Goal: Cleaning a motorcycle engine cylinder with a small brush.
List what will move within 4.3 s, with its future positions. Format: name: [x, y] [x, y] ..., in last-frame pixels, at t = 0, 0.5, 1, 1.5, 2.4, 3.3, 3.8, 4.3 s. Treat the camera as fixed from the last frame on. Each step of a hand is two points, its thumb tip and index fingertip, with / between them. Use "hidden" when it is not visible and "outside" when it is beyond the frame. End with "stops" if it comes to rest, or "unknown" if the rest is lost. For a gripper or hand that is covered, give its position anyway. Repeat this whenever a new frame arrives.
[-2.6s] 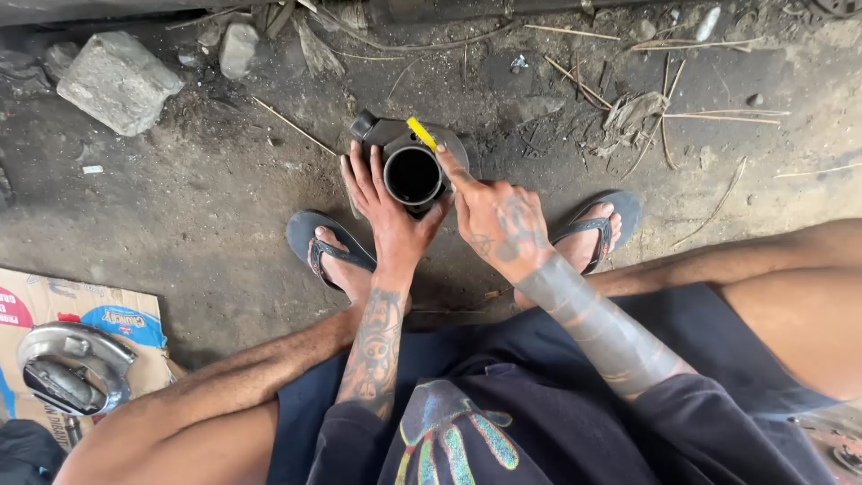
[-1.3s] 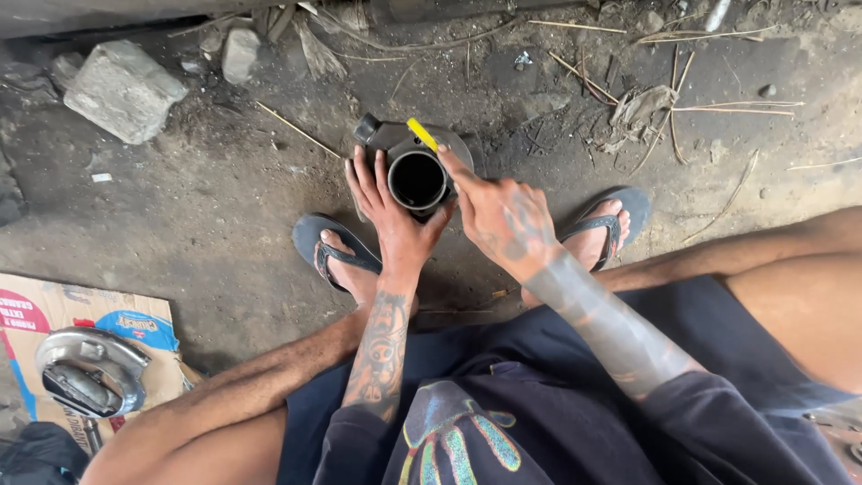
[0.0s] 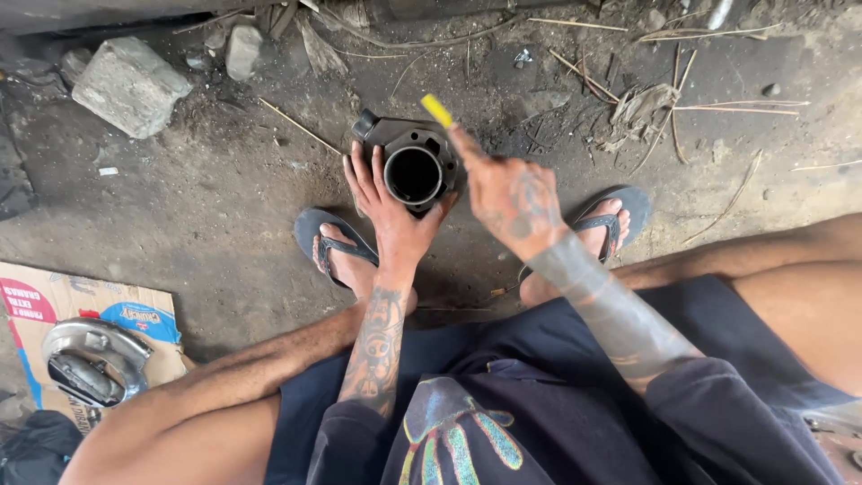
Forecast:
grey metal engine cylinder: [412, 168] [415, 167] [413, 158] [435, 184] [432, 179] [434, 176] [438, 170] [438, 170]
small yellow brush: [440, 115] [526, 152] [520, 153] [502, 161] [480, 175] [458, 122] [611, 28] [585, 63]
left hand: [459, 197]/[377, 146] [456, 209]/[388, 136] [462, 173]/[389, 136] [448, 222]/[431, 155] [468, 230]/[388, 161] [467, 234]/[388, 169] [206, 424]/[94, 366] [216, 244]/[178, 174]
right hand: [478, 159]/[453, 121] [551, 192]/[541, 147] [543, 196]/[529, 151] [528, 204]/[511, 158] [523, 219]/[497, 182] [485, 159]/[486, 122] [662, 34]/[656, 19] [585, 67]/[606, 27]

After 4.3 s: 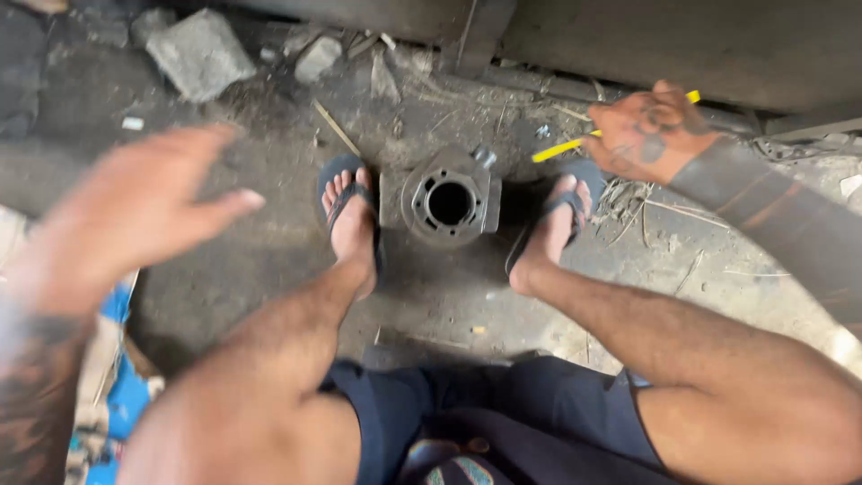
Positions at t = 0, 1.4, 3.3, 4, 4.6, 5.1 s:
small yellow brush: [590, 139] [449, 108] [393, 167] [416, 155] [452, 127] [441, 127]
left hand: [240, 205]/[219, 125] [394, 278]/[404, 260] [382, 281]/[372, 278] [370, 231]/[361, 212] [378, 294]/[369, 299] [385, 290]/[377, 288]
right hand: [591, 141]/[610, 117] [441, 105]/[453, 104] [390, 148]/[406, 138] [413, 159]/[424, 141] [441, 132]/[455, 119] [430, 142]/[437, 111]

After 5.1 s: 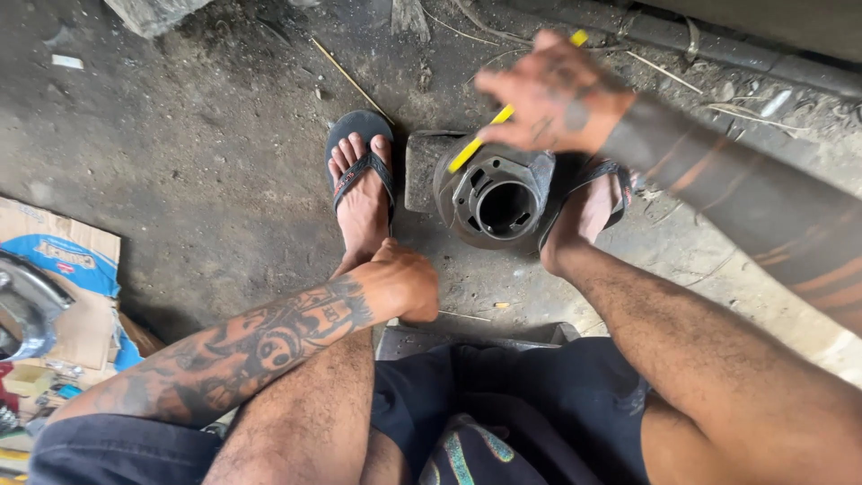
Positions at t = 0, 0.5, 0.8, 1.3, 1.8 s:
small yellow brush: [501, 117] [547, 80] [530, 107] [551, 128] hidden
left hand: [416, 304]/[404, 295] [408, 301]/[394, 298] [410, 304]/[390, 302] [409, 279]/[387, 273] [467, 244]/[466, 157]
right hand: [486, 136]/[498, 94] [544, 81]/[569, 44] [522, 109]/[550, 92] [570, 135]/[570, 128] [505, 139]/[521, 146]

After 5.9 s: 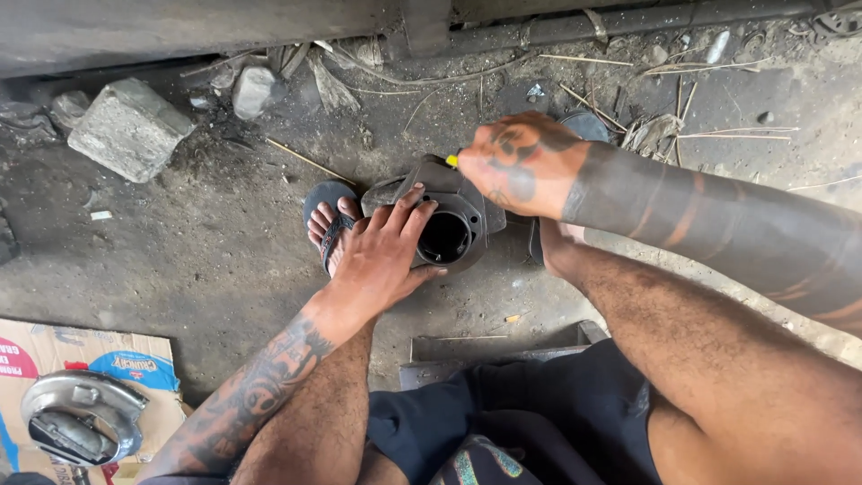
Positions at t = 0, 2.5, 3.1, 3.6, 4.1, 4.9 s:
small yellow brush: [455, 160] [463, 172] [485, 160] [461, 160] stops
right hand: [513, 188]/[536, 193] [521, 198]/[488, 177] [530, 165]/[515, 157] [497, 151]/[510, 153] [503, 185]/[493, 170] [531, 177]/[529, 172]

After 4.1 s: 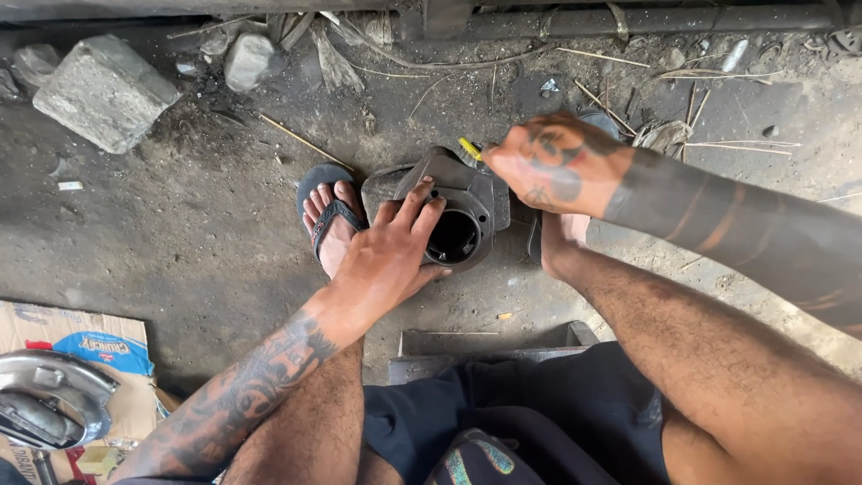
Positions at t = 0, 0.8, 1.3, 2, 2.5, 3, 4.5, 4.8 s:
grey metal engine cylinder: [453, 220] [448, 225] [451, 225] [451, 234] [455, 242] [455, 250] [447, 249] [449, 255]
small yellow brush: [475, 152] [468, 152] [473, 157] [459, 147] [460, 152] hidden [453, 137] [456, 142]
right hand: [511, 178]/[502, 161] [540, 170]/[535, 164] [514, 160]/[502, 152] [489, 179]/[489, 175] [463, 177]/[494, 177] [468, 158]/[483, 161] [475, 146]/[492, 143] [485, 159]/[492, 140]

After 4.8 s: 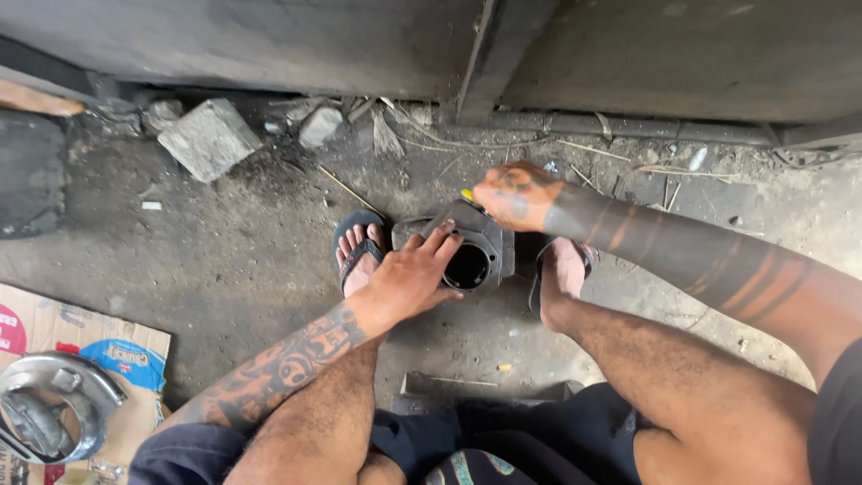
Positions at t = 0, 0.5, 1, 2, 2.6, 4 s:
small yellow brush: [470, 195] [478, 199] [498, 180] [453, 219] [450, 223] [444, 233]
left hand: [456, 298]/[453, 238] [452, 304]/[455, 244] [434, 303]/[409, 257] [419, 310]/[385, 276] [420, 316]/[382, 286] [425, 330]/[388, 314]
right hand: [492, 211]/[498, 198] [500, 196]/[481, 180] [511, 181]/[494, 181] [464, 208]/[448, 216] [462, 213]/[450, 220] [457, 224]/[446, 231]

